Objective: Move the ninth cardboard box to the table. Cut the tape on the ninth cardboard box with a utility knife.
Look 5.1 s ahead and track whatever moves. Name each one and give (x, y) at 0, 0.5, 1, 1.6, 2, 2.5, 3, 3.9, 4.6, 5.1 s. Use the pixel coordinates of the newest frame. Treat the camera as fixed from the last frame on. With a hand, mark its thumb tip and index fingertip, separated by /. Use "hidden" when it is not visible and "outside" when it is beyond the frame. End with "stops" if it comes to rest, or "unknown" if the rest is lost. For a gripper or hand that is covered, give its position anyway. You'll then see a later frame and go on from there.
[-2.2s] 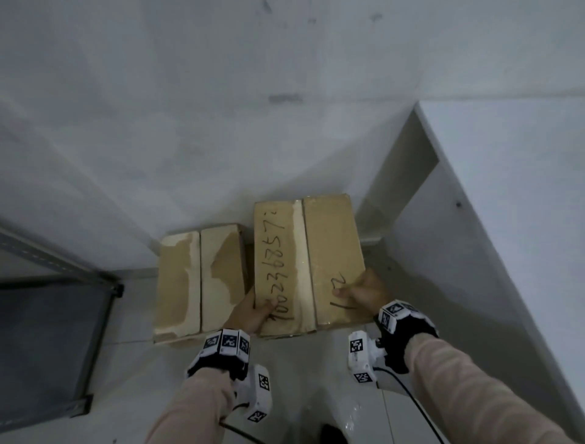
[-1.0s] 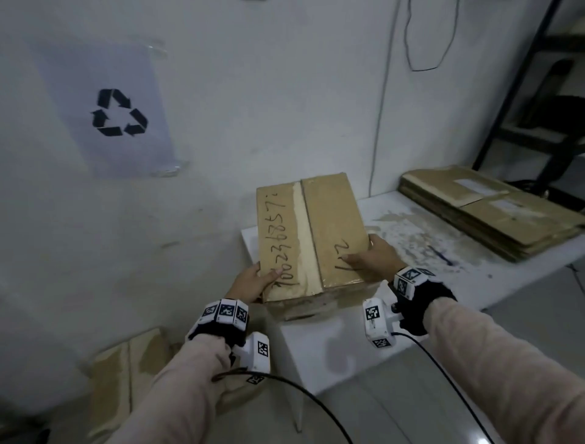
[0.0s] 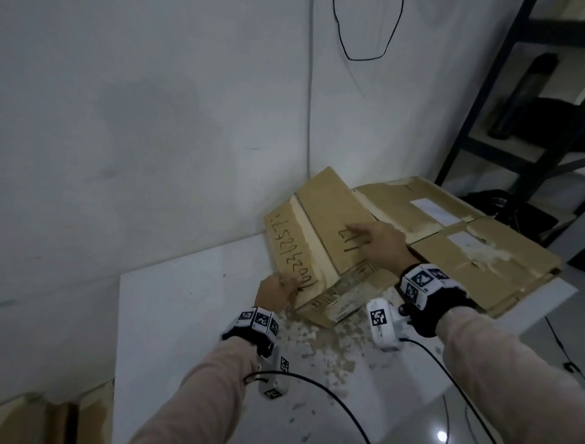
brown cardboard box with handwritten numbers: (327, 245) (319, 246) (288, 250) (296, 262) (290, 269) (328, 272) (343, 273) (328, 277) (324, 279) (323, 277)
blue utility knife: (379, 315) (379, 315) (379, 315) (379, 315) (379, 315) (390, 327) (358, 287) (303, 214) (298, 225) (301, 228)
left hand: (305, 275)/(290, 288) (282, 284)/(266, 265) (268, 245)/(270, 254) (259, 308)/(247, 288) (269, 287)/(245, 263) (307, 295)/(268, 277) (316, 294)/(289, 297) (299, 246)/(282, 228) (303, 245)/(282, 229) (302, 242)/(283, 230)
right hand: (366, 247)/(347, 223) (353, 220)/(361, 205) (304, 244)/(312, 235) (323, 249)/(328, 237) (332, 258)/(335, 268) (382, 319)/(390, 317) (394, 285)/(393, 288) (308, 216)/(310, 224) (306, 230)/(305, 227) (309, 235)/(308, 232)

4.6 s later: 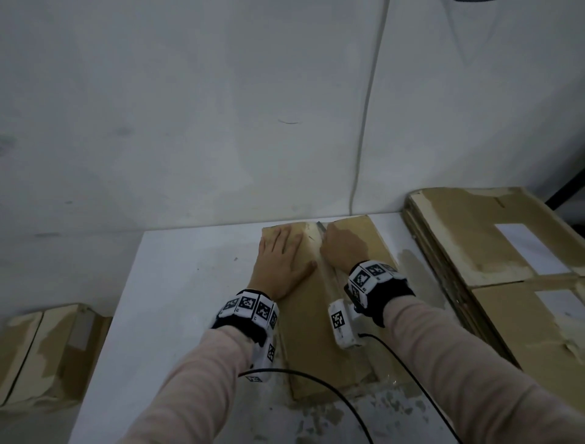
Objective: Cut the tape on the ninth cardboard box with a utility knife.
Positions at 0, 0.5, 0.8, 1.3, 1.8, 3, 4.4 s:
brown cardboard box with handwritten numbers: (331, 307) (329, 305) (330, 305) (329, 305) (330, 306) (340, 313) (361, 342)
blue utility knife: (322, 229) (324, 234) (325, 237) (323, 231) (325, 244) (356, 333) outside
left hand: (315, 260)/(300, 231) (312, 258)/(300, 231) (311, 258)/(300, 232) (311, 258)/(299, 233) (311, 259)/(300, 232) (340, 354)/(338, 308) (299, 411)/(319, 398)
right hand: (327, 239)/(330, 233) (329, 247)/(331, 241) (330, 248)/(331, 244) (328, 240)/(330, 241) (330, 257)/(332, 257) (360, 334)/(360, 324) (398, 427)/(394, 424)

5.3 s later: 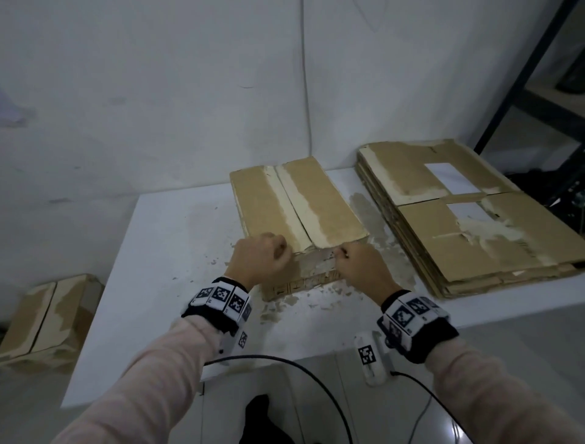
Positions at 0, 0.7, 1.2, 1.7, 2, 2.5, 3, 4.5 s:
brown cardboard box with handwritten numbers: (297, 220) (304, 218) (304, 217) (299, 219) (284, 222) (274, 231) (275, 217) (296, 219)
blue utility knife: (342, 251) (354, 264) (355, 237) (355, 210) (320, 226) (286, 205) (291, 214) (312, 267)
left hand: (290, 241)/(281, 249) (317, 229)/(316, 226) (317, 236)/(317, 228) (325, 254)/(313, 225) (283, 256)/(294, 241) (228, 229)/(238, 225) (216, 228)/(238, 216) (284, 249)/(283, 232)
right hand: (337, 248)/(346, 266) (346, 260)/(352, 270) (349, 245)/(354, 253) (355, 209)/(366, 223) (320, 224)/(332, 233) (283, 205)/(294, 215) (292, 214)/(306, 217) (304, 264)/(319, 271)

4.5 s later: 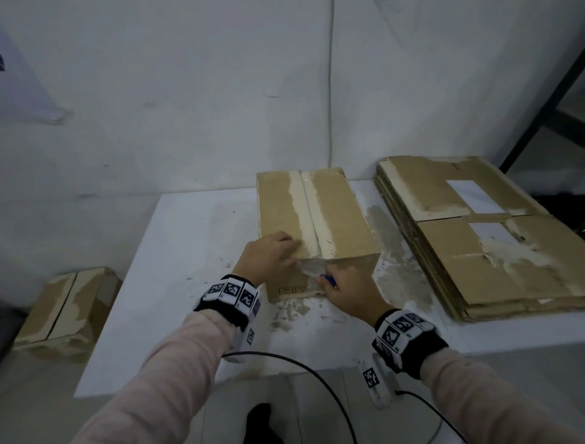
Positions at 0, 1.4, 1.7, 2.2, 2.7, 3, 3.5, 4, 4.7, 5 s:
brown cardboard box with handwritten numbers: (313, 229) (315, 226) (320, 227) (322, 224) (321, 223) (322, 222) (320, 224) (321, 222) (320, 225) (325, 228)
blue utility knife: (326, 278) (309, 261) (323, 265) (376, 264) (374, 262) (373, 264) (349, 258) (341, 260) (327, 261) (341, 272)
left hand: (299, 258)/(299, 241) (260, 266)/(274, 255) (275, 267)/(287, 255) (352, 247)/(343, 231) (357, 241)/(350, 242) (354, 232)/(346, 242) (307, 230)/(300, 222) (306, 228)/(301, 222) (307, 229)/(299, 219) (316, 258)/(299, 222)
right hand: (318, 275)/(333, 283) (307, 256)/(317, 264) (319, 259)/(329, 268) (379, 257)/(390, 284) (380, 258)/(386, 283) (377, 257)/(377, 277) (351, 249)/(355, 263) (342, 255)/(346, 268) (330, 249)/(333, 263) (336, 261)/(349, 275)

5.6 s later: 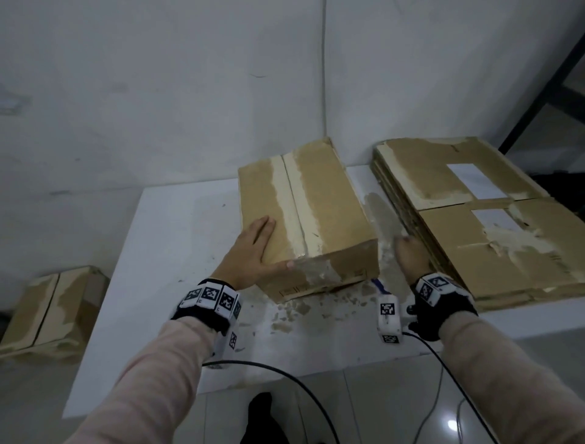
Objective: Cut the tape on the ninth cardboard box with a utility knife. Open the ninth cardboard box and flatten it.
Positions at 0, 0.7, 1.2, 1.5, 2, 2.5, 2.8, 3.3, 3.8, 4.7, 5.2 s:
brown cardboard box with handwritten numbers: (308, 218) (313, 224) (326, 226) (328, 225) (323, 225) (314, 227) (327, 236) (324, 247) (311, 251) (313, 234) (314, 228)
left hand: (291, 263)/(271, 218) (319, 264)/(294, 217) (317, 263)/(301, 229) (340, 256)/(337, 237) (280, 215)/(272, 212) (235, 263)/(234, 254) (269, 236)/(266, 246) (275, 278)/(268, 246) (274, 273)/(262, 234) (261, 256)/(261, 214) (264, 250)/(261, 211)
right hand: (398, 241)/(396, 247) (323, 212)/(349, 204) (427, 220)/(429, 192) (350, 242)/(349, 235) (354, 242)/(349, 244) (305, 231)/(320, 220) (329, 222)/(345, 214) (348, 251)/(352, 256) (299, 222)/(287, 180) (320, 174)/(313, 174) (348, 185)/(355, 165)

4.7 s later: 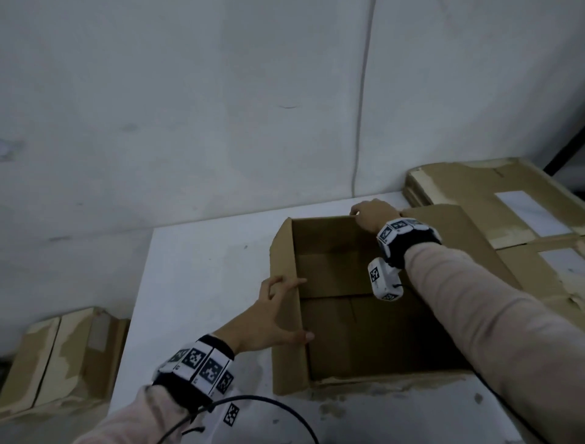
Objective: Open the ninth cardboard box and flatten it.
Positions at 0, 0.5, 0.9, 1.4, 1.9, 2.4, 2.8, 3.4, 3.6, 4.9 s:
brown cardboard box with handwritten numbers: (366, 298) (368, 291) (382, 302) (395, 339) (362, 333) (332, 306) (363, 316) (344, 319) (334, 318) (325, 299)
left hand: (314, 339)/(307, 280) (321, 337)/(308, 278) (344, 346)/(348, 351) (319, 434)/(329, 394) (338, 352)/(300, 313) (280, 341)/(259, 302) (315, 357)/(259, 304) (336, 382)/(323, 325) (330, 379)/(318, 325) (327, 414)/(318, 337)
right hand: (363, 217)/(352, 215) (398, 231)/(402, 205) (469, 281)/(489, 290) (481, 228)/(501, 222) (349, 220)/(349, 220) (374, 268)/(363, 273) (424, 233)/(406, 225) (353, 274)/(347, 237) (379, 263)/(365, 276) (336, 201)/(347, 186)

